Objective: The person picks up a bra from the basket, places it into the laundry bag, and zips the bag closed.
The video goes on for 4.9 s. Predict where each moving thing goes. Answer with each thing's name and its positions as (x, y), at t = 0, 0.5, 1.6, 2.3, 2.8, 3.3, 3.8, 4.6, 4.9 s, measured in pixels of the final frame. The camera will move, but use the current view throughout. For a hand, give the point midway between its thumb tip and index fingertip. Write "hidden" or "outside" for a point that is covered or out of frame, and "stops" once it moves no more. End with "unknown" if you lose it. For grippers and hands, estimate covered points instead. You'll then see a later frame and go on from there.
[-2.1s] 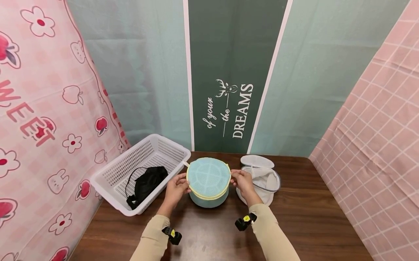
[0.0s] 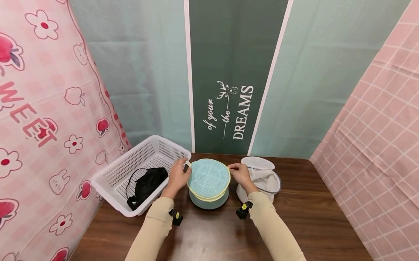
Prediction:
left hand: (192, 164) (199, 162) (199, 171) (196, 171) (189, 170) (185, 172) (191, 177) (196, 165) (202, 161)
right hand: (233, 170) (233, 170) (231, 169) (231, 170) (232, 175) (234, 180) (235, 175) stops

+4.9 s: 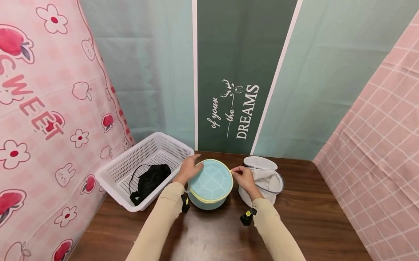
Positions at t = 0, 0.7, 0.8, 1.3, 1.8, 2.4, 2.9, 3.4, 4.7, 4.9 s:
left hand: (205, 159) (208, 163) (208, 165) (206, 166) (204, 167) (192, 169) (193, 170) (194, 166) (208, 163) (207, 163)

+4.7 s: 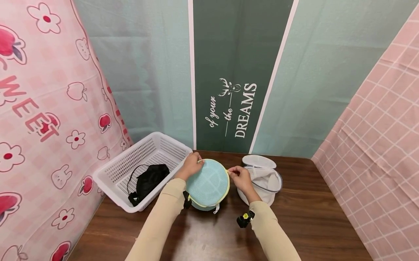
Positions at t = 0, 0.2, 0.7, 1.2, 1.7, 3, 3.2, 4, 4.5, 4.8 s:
left hand: (206, 162) (205, 162) (199, 163) (198, 166) (193, 167) (189, 167) (189, 167) (185, 171) (176, 171) (170, 171)
right hand: (234, 173) (234, 173) (234, 175) (235, 174) (237, 178) (237, 177) (236, 178) (245, 179) (252, 177) (256, 177)

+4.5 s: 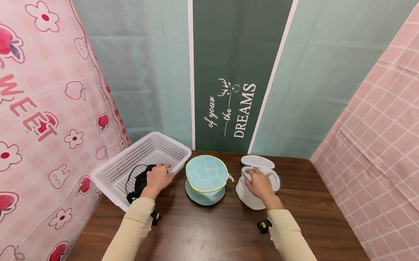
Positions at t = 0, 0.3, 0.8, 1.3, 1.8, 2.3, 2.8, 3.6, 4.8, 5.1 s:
black bra: (142, 182) (142, 182) (142, 182) (142, 182) (149, 181) (150, 179) (150, 179) (152, 175) (156, 176) (158, 173)
white mesh laundry bag with gray zipper: (251, 191) (251, 191) (251, 191) (251, 191) (251, 191) (256, 185) stops
left hand: (174, 170) (169, 171) (162, 172) (155, 170) (149, 171) (150, 174) (148, 176) (148, 181) (162, 172) (163, 174)
right hand: (250, 177) (255, 177) (263, 176) (271, 177) (275, 178) (281, 180) (285, 188) (284, 192) stops

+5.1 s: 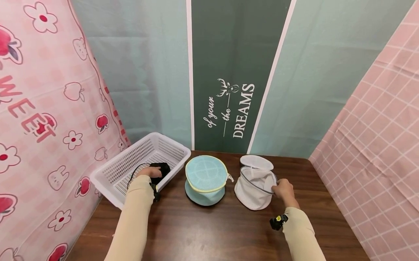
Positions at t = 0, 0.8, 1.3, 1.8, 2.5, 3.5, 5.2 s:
black bra: (158, 174) (156, 172) (156, 172) (156, 173) (152, 176) (144, 180) (138, 180)
left hand: (162, 174) (157, 180) (155, 180) (157, 181) (149, 175) (150, 173) (127, 180)
right hand: (282, 192) (281, 190) (281, 192) (281, 192) (279, 192) (278, 188) (277, 182)

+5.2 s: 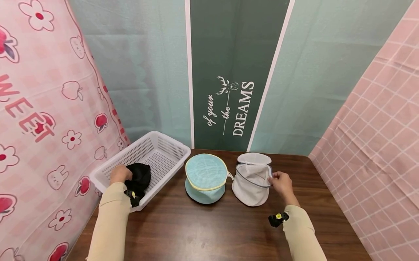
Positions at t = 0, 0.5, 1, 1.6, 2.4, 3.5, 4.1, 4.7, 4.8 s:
black bra: (138, 179) (139, 176) (138, 172) (141, 165) (150, 153) (167, 143) (181, 138) (198, 139) (201, 139)
left hand: (127, 179) (128, 175) (127, 167) (131, 161) (139, 152) (156, 143) (169, 138) (187, 138) (190, 138)

